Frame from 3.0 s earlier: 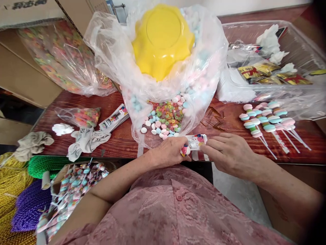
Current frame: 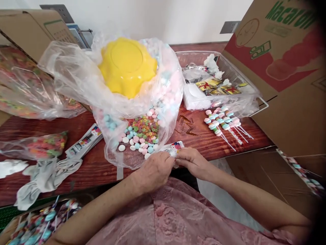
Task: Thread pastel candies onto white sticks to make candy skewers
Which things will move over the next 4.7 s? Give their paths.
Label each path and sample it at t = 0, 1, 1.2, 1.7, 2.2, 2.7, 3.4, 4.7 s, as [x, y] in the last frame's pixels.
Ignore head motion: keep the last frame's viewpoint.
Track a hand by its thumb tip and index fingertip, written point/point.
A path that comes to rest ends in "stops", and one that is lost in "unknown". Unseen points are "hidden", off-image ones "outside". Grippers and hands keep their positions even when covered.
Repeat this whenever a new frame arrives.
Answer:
pastel candy skewer, mostly pink: [172, 158] [163, 158] [164, 154] [164, 152] [165, 153] [170, 157] [159, 183] [144, 178]
clear printed candy wrapper: [172, 157] [163, 158] [163, 156] [164, 152] [166, 153] [171, 156] [158, 183] [144, 178]
gold twist tie: hidden [181, 123] [185, 120] [168, 148] [170, 151] [173, 157] [174, 174] hidden
left hand: [172, 165]/[171, 170] [170, 152]/[168, 158] [170, 149]/[169, 156] [166, 151]/[164, 159] [168, 148]/[165, 158] [175, 158]/[171, 166] [174, 191]/[170, 188] [139, 178]/[144, 175]
right hand: [176, 160]/[177, 165] [182, 128]/[183, 131] [186, 127]/[186, 131] [169, 149]/[167, 143] [171, 154]/[171, 156] [174, 161]/[179, 165] [179, 181]/[175, 184] [142, 176]/[146, 179]

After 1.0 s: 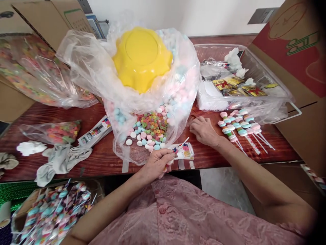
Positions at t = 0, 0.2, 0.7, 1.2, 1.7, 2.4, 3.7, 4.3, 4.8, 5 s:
pastel candy skewer, mostly pink: [170, 158] [170, 154] [171, 152] [172, 154] [177, 158] [163, 184] [148, 176] hidden hidden hidden
clear printed candy wrapper: [170, 158] [169, 156] [171, 152] [173, 153] [178, 157] [162, 184] [148, 176] hidden hidden hidden
gold twist tie: [192, 123] [197, 121] [175, 148] [178, 152] [181, 159] [180, 177] hidden hidden hidden hidden
left hand: [177, 153]/[174, 159] [178, 150]/[175, 157] [174, 151]/[170, 159] [176, 149]/[172, 158] [182, 160]/[177, 167] [179, 195]/[174, 191] [144, 175]/[148, 173] unknown
right hand: [193, 128]/[193, 131] [198, 129]/[197, 132] [177, 149]/[175, 143] [178, 155]/[178, 157] [181, 163]/[186, 167] [185, 185]/[180, 187] [147, 174]/[150, 177] [174, 161]/[171, 161] [235, 146]/[232, 145] [221, 143]/[217, 142]

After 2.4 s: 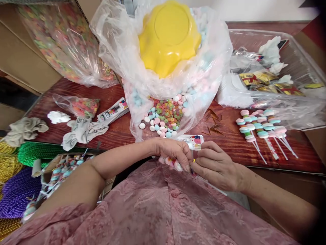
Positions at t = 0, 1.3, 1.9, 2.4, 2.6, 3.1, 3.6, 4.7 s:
pastel candy skewer, mostly pink: [176, 165] [162, 156] hidden hidden hidden hidden hidden hidden
clear printed candy wrapper: [175, 165] [161, 156] hidden hidden hidden hidden hidden hidden
left hand: [191, 176]/[186, 173] [157, 155]/[161, 154] unknown
right hand: [198, 169]/[192, 171] [161, 153]/[163, 157] [187, 148]/[183, 148] [254, 145]/[249, 144] [238, 140]/[233, 139] [260, 135]/[258, 140] [257, 134]/[254, 136] [270, 145]/[265, 152]

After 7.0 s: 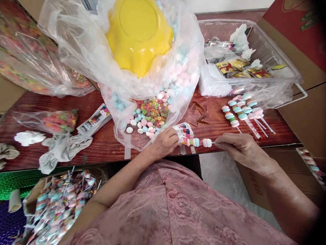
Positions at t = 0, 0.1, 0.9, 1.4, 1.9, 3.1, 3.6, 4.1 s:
pastel candy skewer, pink, blue and yellow: [196, 142] [195, 143] [189, 146] [186, 150] [185, 151] [178, 151] [175, 149] [164, 154]
clear printed candy wrapper: [181, 138] [182, 139] [179, 146] [180, 150] [179, 153] [177, 150] [174, 149] [169, 149]
left hand: [181, 142]/[176, 145] [181, 143]/[177, 145] [189, 159]/[177, 149] [191, 169]/[181, 159] [187, 171]/[184, 162] [185, 162]/[181, 157] [181, 174]/[173, 162] [185, 158]/[178, 153]
right hand: [218, 142]/[216, 146] [216, 143]/[214, 147] [221, 143]/[213, 147] [215, 145]/[210, 150] [210, 144]/[206, 149] [190, 150]/[189, 153] [196, 141]/[194, 145] [189, 138]/[184, 142]

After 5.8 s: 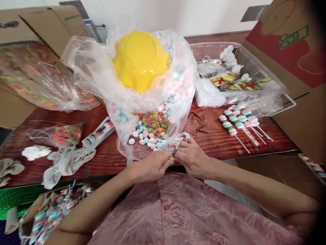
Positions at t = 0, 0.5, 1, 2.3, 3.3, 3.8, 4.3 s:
pastel candy skewer, pink, blue and yellow: [171, 157] [179, 166] [169, 159] [161, 155] [160, 178] [160, 182] [176, 152]
clear printed candy wrapper: [171, 157] [179, 166] [170, 158] [161, 154] [160, 178] [160, 182] [176, 152]
gold twist tie: hidden hidden [197, 127] [168, 146] [177, 172] [178, 179] hidden
left hand: [176, 163]/[170, 168] [189, 166]/[182, 172] [181, 147]/[178, 153] [168, 146]/[164, 154] [177, 183]/[174, 180] [180, 190]/[174, 186] [190, 189]/[184, 193]
right hand: [178, 155]/[181, 161] [190, 161]/[188, 165] [199, 133]/[198, 134] [170, 146]/[165, 134] [181, 173]/[174, 179] [183, 179]/[180, 183] [181, 144]/[187, 152]

